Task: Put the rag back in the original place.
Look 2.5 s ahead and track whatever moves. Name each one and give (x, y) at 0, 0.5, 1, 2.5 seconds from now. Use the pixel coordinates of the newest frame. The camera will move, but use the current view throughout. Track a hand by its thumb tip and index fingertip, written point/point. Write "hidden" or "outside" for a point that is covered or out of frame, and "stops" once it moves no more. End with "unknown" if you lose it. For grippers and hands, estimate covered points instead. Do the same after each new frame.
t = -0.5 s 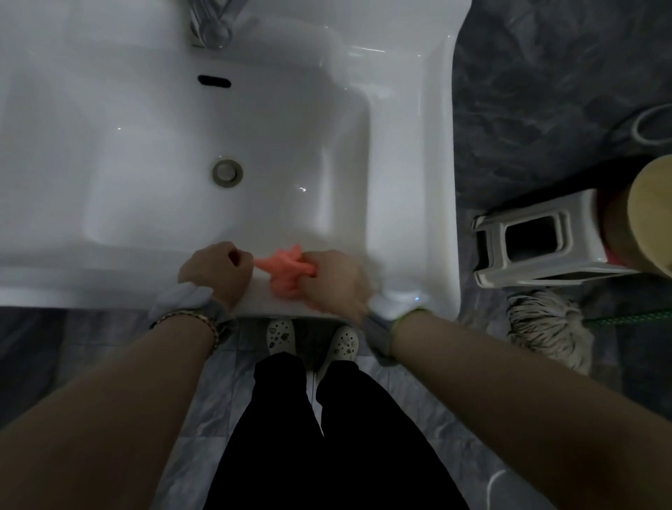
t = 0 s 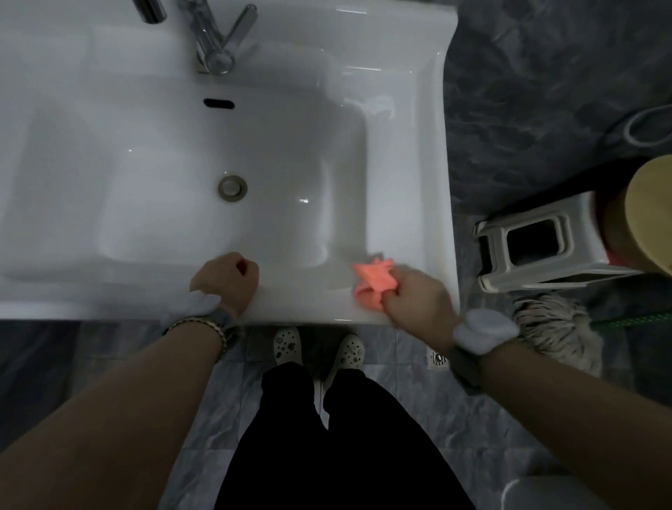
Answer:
coral pink rag: (375, 282) (267, 246) (124, 20) outside
left hand: (247, 259)/(242, 277) (206, 214)/(222, 234) outside/(141, 28) outside
right hand: (377, 286)/(375, 277) (274, 252)/(274, 268) outside outside

